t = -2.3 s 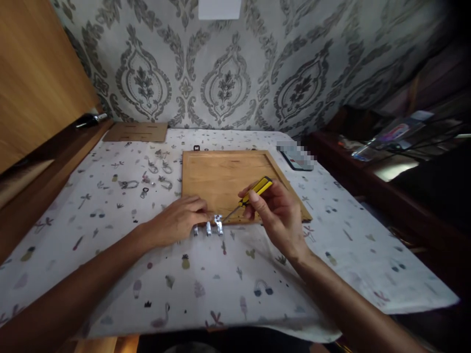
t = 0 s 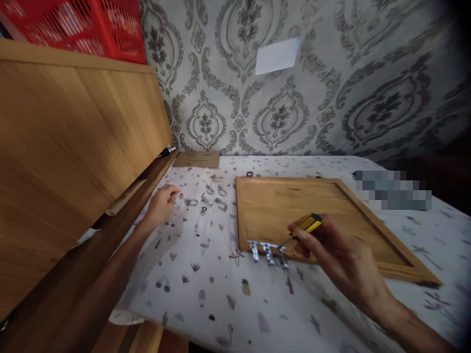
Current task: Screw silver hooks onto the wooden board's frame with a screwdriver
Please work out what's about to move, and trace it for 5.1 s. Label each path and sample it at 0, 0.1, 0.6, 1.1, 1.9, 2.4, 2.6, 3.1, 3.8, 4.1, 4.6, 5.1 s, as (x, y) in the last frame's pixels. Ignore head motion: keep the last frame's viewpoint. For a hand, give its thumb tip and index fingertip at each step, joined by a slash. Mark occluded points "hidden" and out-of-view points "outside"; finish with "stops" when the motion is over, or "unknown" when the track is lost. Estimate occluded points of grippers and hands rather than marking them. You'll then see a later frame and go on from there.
yellow and black screwdriver: (301, 230) (301, 231) (306, 234) (306, 232) (314, 233) (316, 234) (317, 234) (330, 238) (322, 236) stops
left hand: (174, 195)/(181, 196) (170, 195)/(176, 196) (175, 202)/(174, 203) (179, 202)/(179, 204) (269, 244)/(273, 248) (270, 244)/(275, 250) (273, 245)/(276, 252) (276, 245)/(277, 253) (278, 246)/(279, 255) (282, 245)/(274, 256) (278, 248)/(278, 254) (274, 248)/(277, 255)
right hand: (294, 231)/(295, 234) (293, 231)/(295, 234) (294, 232)/(296, 235) (296, 231)/(302, 238) (304, 234)/(307, 237) (305, 234)/(308, 238) (306, 234)/(310, 241) (324, 234)/(324, 241) (316, 234)/(318, 240) stops

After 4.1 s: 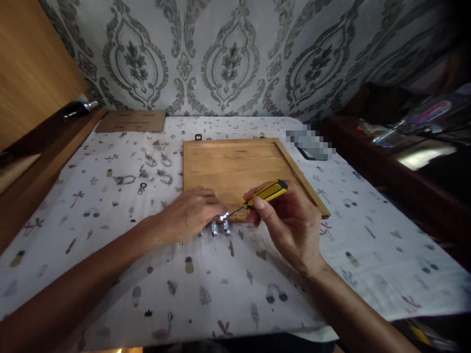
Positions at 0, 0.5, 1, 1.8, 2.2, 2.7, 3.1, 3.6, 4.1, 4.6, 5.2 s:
left hand: (224, 211)/(217, 222) (221, 213)/(221, 219) (218, 214)/(220, 220) (219, 215)/(221, 220) (220, 215)/(223, 223) (209, 207)/(216, 213) (209, 215)/(220, 216) stops

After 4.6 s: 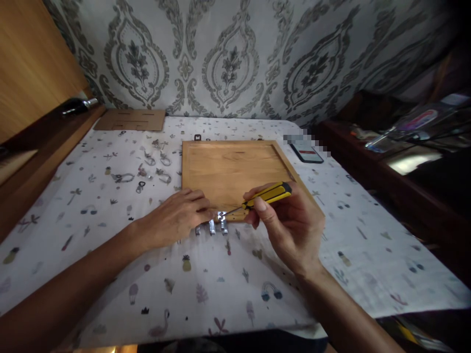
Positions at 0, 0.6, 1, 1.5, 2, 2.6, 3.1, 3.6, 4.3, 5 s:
yellow and black screwdriver: (258, 199) (257, 200) (252, 196) (251, 194) (248, 192) (252, 193) (250, 193) (246, 191) (253, 192) (256, 190)
right hand: (254, 198)/(258, 201) (247, 199)/(255, 198) (251, 196)/(244, 191) (249, 192)/(247, 177) (246, 197)/(248, 187) (248, 193)/(248, 177) (245, 197)/(250, 184) (239, 196)/(249, 187) (255, 188)/(249, 177) (259, 183)/(256, 178)

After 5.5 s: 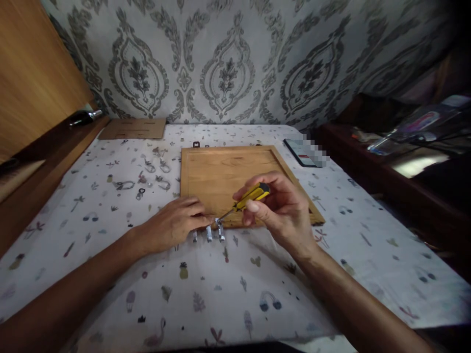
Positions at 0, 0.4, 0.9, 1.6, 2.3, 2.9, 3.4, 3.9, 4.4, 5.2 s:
yellow and black screwdriver: (247, 201) (252, 198) (246, 199) (249, 205) (242, 200) (254, 199) (247, 201) (248, 200) (249, 201) (260, 194)
right hand: (243, 200)/(250, 190) (251, 194)/(258, 192) (243, 196)/(253, 194) (241, 207)/(259, 202) (246, 202)/(241, 188) (252, 194)/(265, 192) (246, 198)/(259, 196) (243, 201)/(255, 201) (247, 199)/(246, 200) (260, 189)/(257, 189)

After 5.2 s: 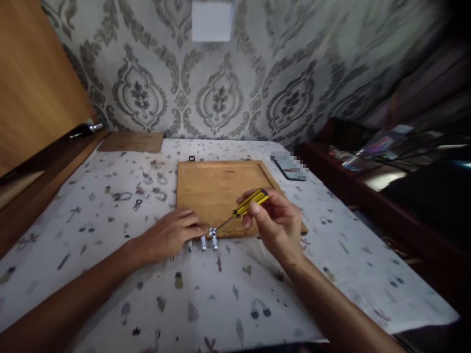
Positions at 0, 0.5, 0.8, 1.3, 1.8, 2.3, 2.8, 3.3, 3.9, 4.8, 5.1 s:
yellow and black screwdriver: (245, 207) (236, 210) (235, 213) (232, 218) (231, 217) (225, 216) (221, 217) (231, 213) (229, 213) (228, 214) (233, 214)
right hand: (244, 203)/(243, 202) (236, 206)/(237, 203) (232, 211)/(241, 211) (225, 222)/(232, 218) (226, 221)/(234, 217) (219, 220)/(226, 215) (216, 222)/(220, 215) (229, 210)/(235, 209) (225, 212)/(234, 210) (225, 210)/(237, 208) (232, 208)/(245, 208)

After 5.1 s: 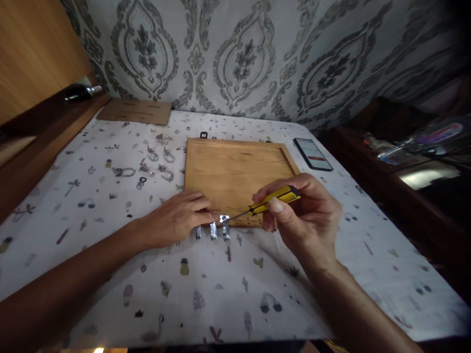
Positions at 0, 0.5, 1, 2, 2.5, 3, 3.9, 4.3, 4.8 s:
yellow and black screwdriver: (265, 204) (263, 206) (257, 209) (263, 201) (254, 202) (269, 203) (260, 202) (261, 197) (256, 212)
right hand: (268, 197)/(280, 198) (261, 206)/(263, 193) (254, 214)/(258, 203) (261, 196)/(265, 198) (249, 201)/(250, 195) (266, 198)/(271, 203) (250, 200)/(265, 203) (258, 188)/(266, 194) (241, 213)/(260, 215)

